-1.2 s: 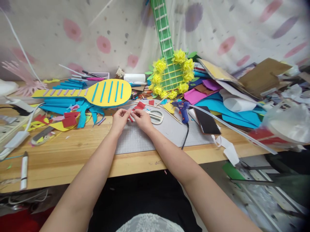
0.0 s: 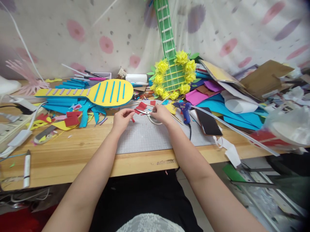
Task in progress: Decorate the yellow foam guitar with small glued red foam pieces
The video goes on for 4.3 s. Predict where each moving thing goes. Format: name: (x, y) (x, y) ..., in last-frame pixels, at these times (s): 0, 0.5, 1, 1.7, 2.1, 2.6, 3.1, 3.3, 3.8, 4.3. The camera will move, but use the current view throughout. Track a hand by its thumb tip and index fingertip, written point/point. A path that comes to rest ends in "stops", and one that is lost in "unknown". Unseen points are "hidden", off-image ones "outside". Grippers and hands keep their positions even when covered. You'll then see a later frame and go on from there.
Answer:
white-handled scissors: (151, 115) (153, 115) (147, 115) (144, 118) (145, 117) (145, 118) (146, 118) (148, 117) (146, 118) (148, 116)
right hand: (150, 113)/(153, 112) (156, 117)/(156, 117) (142, 120)/(146, 114) (140, 123)/(145, 118) (141, 121)/(148, 119) (141, 124)/(147, 120) (143, 122)/(149, 120) (144, 121)/(149, 119) (142, 124)/(147, 121) (144, 120)/(150, 118)

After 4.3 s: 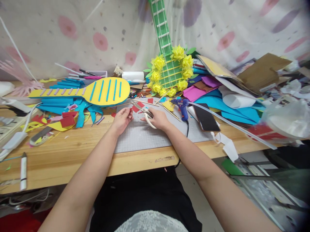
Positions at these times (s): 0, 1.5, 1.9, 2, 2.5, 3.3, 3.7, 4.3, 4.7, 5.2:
white-handled scissors: (145, 114) (146, 114) (144, 116) (144, 116) (146, 115) (152, 106) (150, 107) (147, 116) stops
small red foam strip: (131, 112) (132, 112) (132, 112) (132, 112) (132, 111) (138, 112) (138, 113) (127, 108) stops
left hand: (131, 107)/(131, 111) (133, 108)/(132, 111) (133, 108)/(132, 113) (133, 108)/(132, 113) (132, 107)/(132, 113) (139, 113)/(138, 111) (140, 112)/(138, 112) (128, 107)/(127, 108) stops
right hand: (141, 119)/(147, 116) (142, 119)/(148, 117) (141, 122)/(147, 119) (141, 122)/(147, 119) (142, 120)/(149, 117) (140, 111)/(147, 110) (141, 111)/(145, 112) (145, 120)/(151, 118) stops

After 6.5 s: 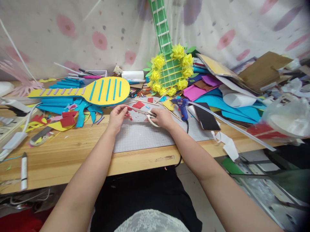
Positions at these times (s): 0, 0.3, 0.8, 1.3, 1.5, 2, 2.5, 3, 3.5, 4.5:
white-handled scissors: (148, 115) (150, 112) (152, 112) (152, 111) (152, 111) (151, 111) (152, 111) (153, 110) (154, 109) (146, 117)
small red foam strip: (128, 109) (128, 109) (124, 110) (125, 112) (127, 112) (128, 113) (119, 108) (119, 111) hidden hidden
left hand: (129, 108)/(128, 108) (128, 107)/(127, 108) (131, 111)/(124, 108) (135, 114)/(128, 110) (134, 113)/(130, 111) (134, 114)/(131, 113) (121, 107)/(120, 106) (121, 112)/(117, 106) (123, 113)/(122, 108) (125, 115)/(124, 114)
right hand: (145, 119)/(151, 117) (147, 115)/(153, 115) (149, 113)/(155, 115) (149, 113)/(156, 115) (149, 113)/(156, 115) (149, 113)/(155, 115) (150, 112)/(156, 115) (151, 112)/(157, 113) (152, 111)/(157, 112) (143, 123)/(149, 118)

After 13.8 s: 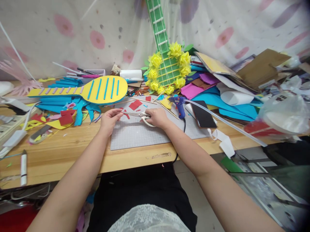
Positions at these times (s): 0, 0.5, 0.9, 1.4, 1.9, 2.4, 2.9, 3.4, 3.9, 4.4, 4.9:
white-handled scissors: (143, 116) (144, 115) (142, 117) (142, 117) (149, 109) (149, 108) (149, 109) (151, 107) (142, 105) (144, 105) (156, 102)
small red foam strip: (123, 113) (123, 112) (122, 112) (122, 112) (111, 110) (119, 110) hidden hidden hidden hidden hidden
small red foam strip: hidden hidden hidden hidden (122, 112) (122, 112) (122, 112) (127, 111) (133, 113) (133, 112) (130, 113)
left hand: (124, 114)/(122, 111) (124, 114)/(122, 110) (125, 114)/(122, 111) (124, 114)/(122, 111) (111, 108)/(109, 109) (119, 109)/(119, 108) (123, 113)/(123, 112) (128, 108)/(128, 111) (135, 110)/(133, 113) (134, 110)/(133, 112) (132, 111)/(130, 112)
right hand: (141, 119)/(146, 117) (140, 120)/(146, 117) (140, 121)/(146, 118) (140, 120)/(146, 117) (145, 111)/(152, 113) (145, 111)/(152, 114) (145, 111)/(151, 114) (145, 107)/(150, 109) (133, 113)/(139, 109) (139, 112)/(140, 108) (149, 105)/(152, 102)

